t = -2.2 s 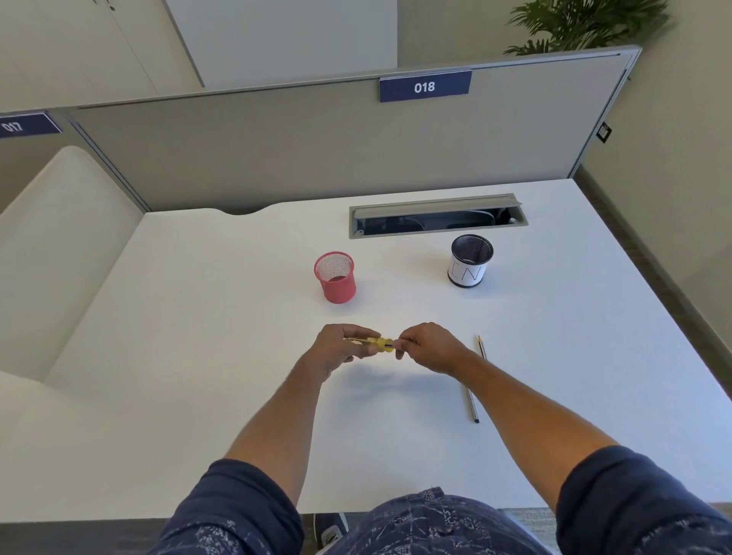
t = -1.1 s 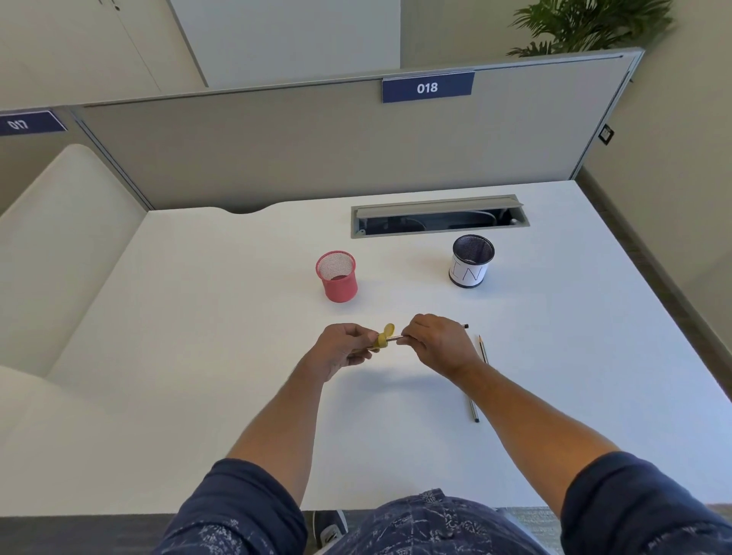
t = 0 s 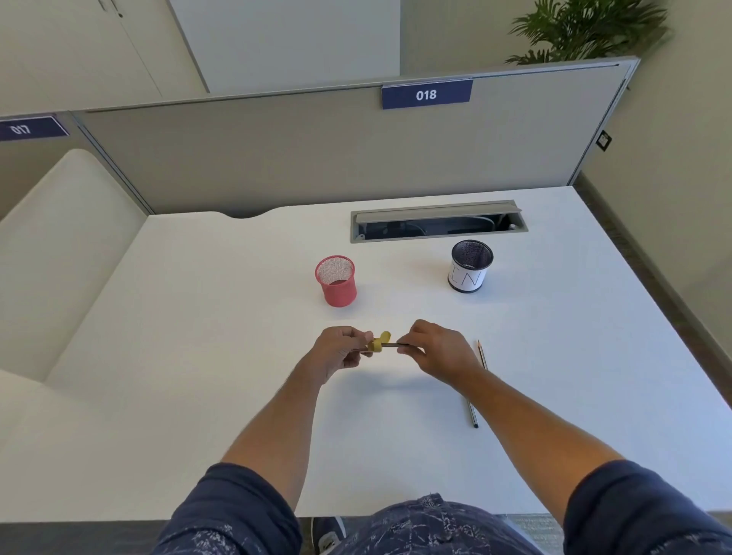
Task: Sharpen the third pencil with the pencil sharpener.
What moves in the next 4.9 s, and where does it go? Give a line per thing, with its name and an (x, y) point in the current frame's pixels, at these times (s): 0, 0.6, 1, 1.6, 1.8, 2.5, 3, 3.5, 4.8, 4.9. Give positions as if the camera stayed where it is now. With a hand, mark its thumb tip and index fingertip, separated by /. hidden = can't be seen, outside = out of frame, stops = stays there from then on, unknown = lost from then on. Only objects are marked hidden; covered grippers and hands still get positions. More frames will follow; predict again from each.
striped pencil: (421, 346) (425, 348) (422, 352) (416, 332) (414, 332) (418, 349) (421, 343) (419, 342) (424, 348) (423, 351)
left hand: (373, 337)/(369, 345) (380, 358)/(380, 352) (380, 354)/(379, 346) (368, 327)/(370, 339) (368, 327)/(369, 340) (375, 357)/(373, 346) (379, 338)/(374, 345) (375, 338)/(371, 348) (380, 352)/(379, 347) (380, 357)/(379, 349)
right hand: (402, 348)/(403, 344) (399, 345)/(400, 350) (396, 353)/(397, 358) (407, 336)/(404, 328) (407, 334)/(407, 332) (406, 346)/(409, 357) (403, 346)/(406, 344) (400, 339)/(408, 345) (404, 342)/(406, 349) (405, 343)/(405, 355)

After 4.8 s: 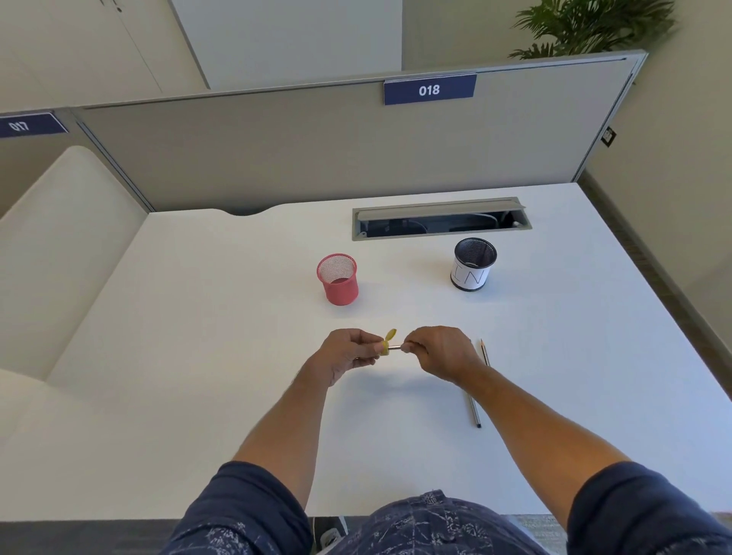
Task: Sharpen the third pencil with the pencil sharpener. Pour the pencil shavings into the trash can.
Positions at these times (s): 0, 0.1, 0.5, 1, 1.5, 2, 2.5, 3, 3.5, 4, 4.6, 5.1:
striped pencil: (427, 348) (426, 351) (426, 355) (425, 331) (432, 337) (428, 350) (429, 355) (435, 353) (452, 376) (454, 384) stops
left hand: (382, 352)/(381, 347) (382, 357)/(381, 349) (383, 358)/(382, 349) (374, 323)/(374, 341) (382, 339)/(383, 342) (384, 357)/(381, 342) (384, 354)/(382, 343) (380, 347)/(374, 338) (381, 349)/(375, 342) (379, 350)/(374, 346) (381, 348)/(376, 344) (386, 341)/(382, 340)
right hand: (406, 341)/(408, 348) (407, 343)/(407, 355) (401, 350)/(406, 364) (404, 336)/(404, 331) (408, 341)/(415, 347) (403, 344)/(408, 359) (404, 347)/(407, 363) (424, 344)/(407, 334) (442, 351)/(436, 336) (445, 365)/(455, 370) (442, 361)/(458, 366) (399, 335)/(389, 313)

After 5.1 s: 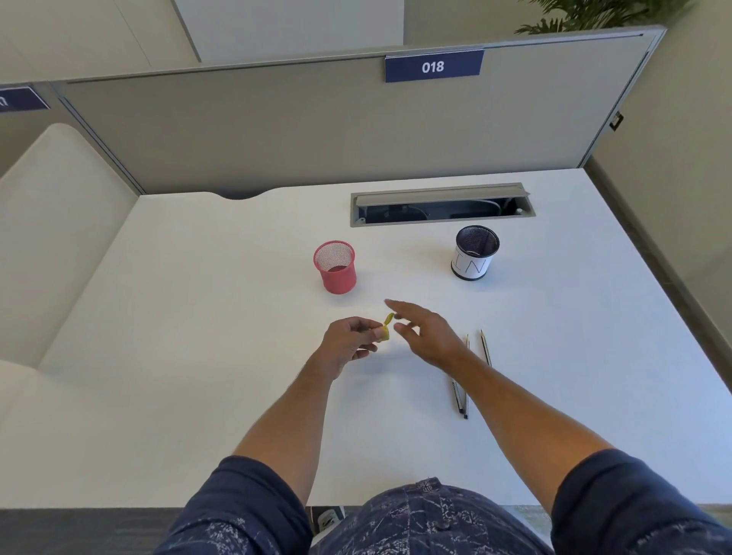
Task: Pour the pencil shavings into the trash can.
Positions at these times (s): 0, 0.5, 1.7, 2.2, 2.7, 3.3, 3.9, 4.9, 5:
translucent yellow sharpener container: (372, 332) (368, 321) (438, 253) (459, 232) stops
yellow sharpener head with flip lid: (383, 332) (382, 321) (452, 254) (472, 234) (473, 234) (473, 234) (472, 237) (473, 228) (472, 228)
left hand: (384, 333)/(381, 331) (377, 320)/(377, 324) (452, 260)/(448, 254) (472, 237)/(469, 236) (467, 229)/(462, 242) (468, 232)/(466, 243) (468, 232)/(465, 244) (463, 225)/(460, 238) (462, 225)/(459, 237)
right hand: (398, 326)/(387, 303) (389, 326)/(383, 319) (461, 249)/(457, 250) (476, 230)/(476, 238) (475, 230)/(471, 231) (478, 230)/(473, 234) (480, 232)/(474, 237) (474, 227)/(467, 233) (474, 226)/(467, 232)

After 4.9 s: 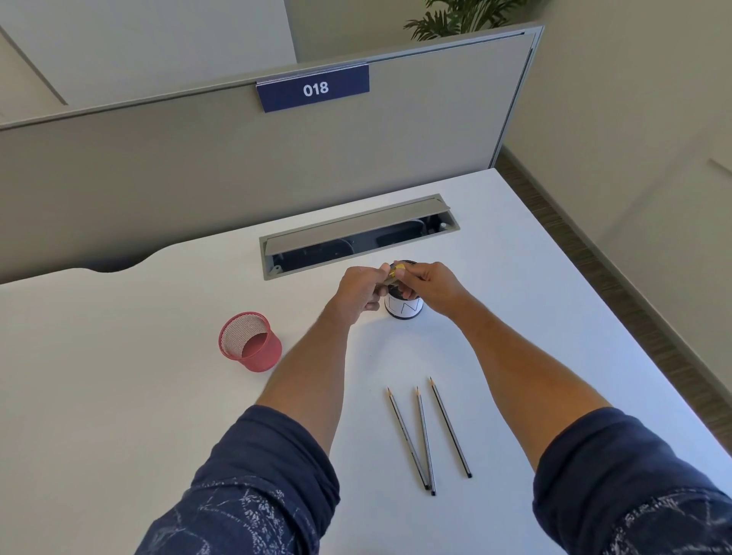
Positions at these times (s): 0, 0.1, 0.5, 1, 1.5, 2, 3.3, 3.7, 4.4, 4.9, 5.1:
yellow sharpener head with flip lid: (398, 269) (396, 269) (398, 273) (399, 277) (398, 274) (414, 268) (417, 264) (416, 266) (411, 276) (417, 275) (412, 283)
left hand: (387, 267)/(386, 281) (385, 267)/(386, 280) (396, 271)/(396, 275) (392, 274)/(393, 281) (392, 273)/(395, 285) (397, 276)/(390, 273) (395, 287)/(391, 271) (398, 282)/(389, 272) (403, 278)/(396, 274) (396, 278)/(386, 273) (395, 284)/(385, 277)
right hand: (398, 271)/(392, 276) (397, 269)/(392, 274) (402, 266)/(400, 279) (400, 268)/(401, 277) (401, 271)/(401, 273) (416, 269)/(415, 269) (417, 268)/(418, 258) (418, 268)/(420, 259) (410, 281)/(408, 268) (419, 281)/(422, 272) (416, 285)/(414, 279)

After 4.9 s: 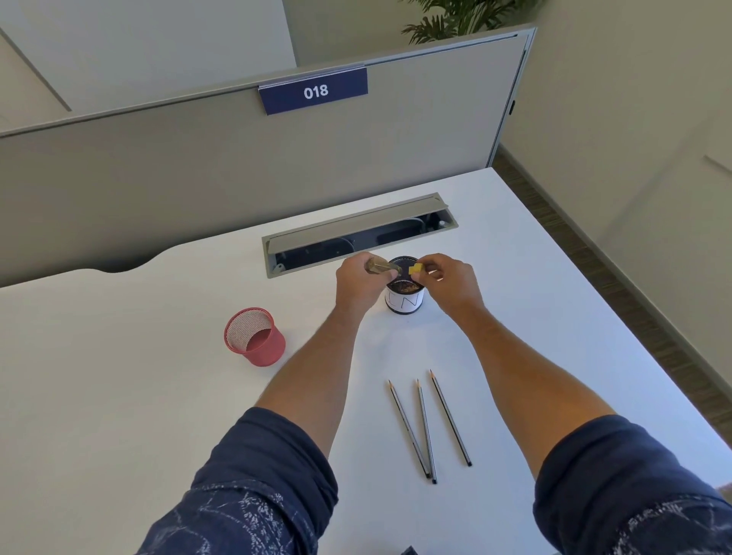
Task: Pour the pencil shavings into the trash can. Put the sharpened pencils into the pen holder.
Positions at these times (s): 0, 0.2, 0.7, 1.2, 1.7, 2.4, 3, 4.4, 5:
translucent yellow sharpener container: (379, 266) (379, 271) (353, 288) (326, 338) (328, 385) (337, 446) (342, 449) (314, 447) (314, 447)
yellow sharpener head with flip lid: (415, 270) (411, 277) (386, 284) (357, 325) (342, 367) hidden hidden (318, 419) (318, 419)
striped pencil: (408, 428) (408, 428) (408, 428) (408, 428) (408, 428) (408, 428) (408, 428) (369, 398) (231, 306)
striped pencil: (426, 430) (426, 430) (426, 430) (426, 430) (426, 430) (426, 430) (426, 430) (417, 442) (337, 359)
left hand: (395, 272)/(386, 268) (394, 279)/(385, 272) (373, 292)/(362, 284) (344, 337)/(340, 332) (345, 381)/(344, 382) (333, 419)/(326, 437) (342, 416)/(327, 426) (372, 391)/(365, 396) (231, 307)/(226, 313)
right hand: (417, 275)/(420, 267) (414, 279)/(413, 274) (389, 297)/(388, 281) (360, 334)/(358, 320) (340, 364)/(344, 370) (331, 406)/(344, 412) (341, 407)/(353, 409) (416, 416)/(420, 416) (345, 341)/(346, 337)

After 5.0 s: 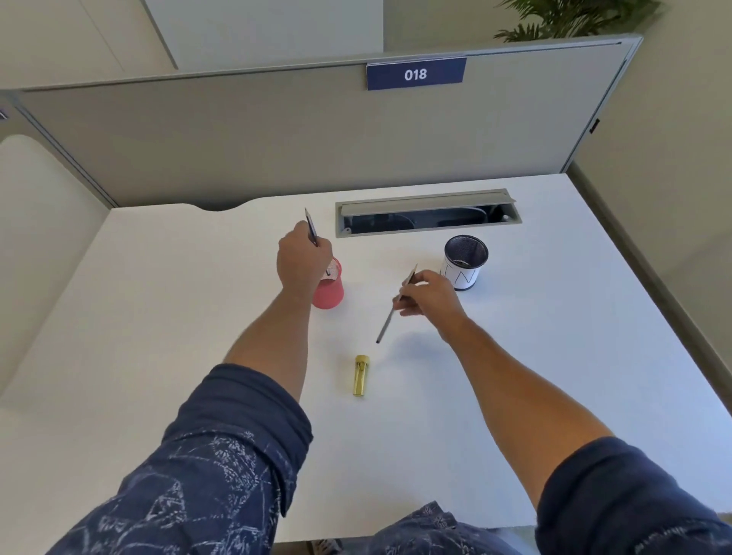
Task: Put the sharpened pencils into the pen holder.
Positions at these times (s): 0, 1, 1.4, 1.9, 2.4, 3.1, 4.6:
striped pencil: (317, 241) (309, 270) (312, 263) stops
striped pencil: (397, 304) (339, 262) (339, 268) stops
striped pencil: hidden hidden hidden hidden (460, 359) (361, 241) (313, 242)
left hand: (316, 243)/(312, 246) (309, 282)/(313, 279) (331, 268)/(306, 268) (340, 273)/(305, 264) (340, 276)/(307, 267) (340, 278)/(310, 269) (340, 277)/(315, 271)
right hand: (406, 291)/(406, 290) (352, 254)/(346, 260) (346, 263)/(344, 272) (399, 303)/(413, 299) (468, 340)/(463, 338) (403, 235)/(399, 241) (357, 256)/(347, 265)

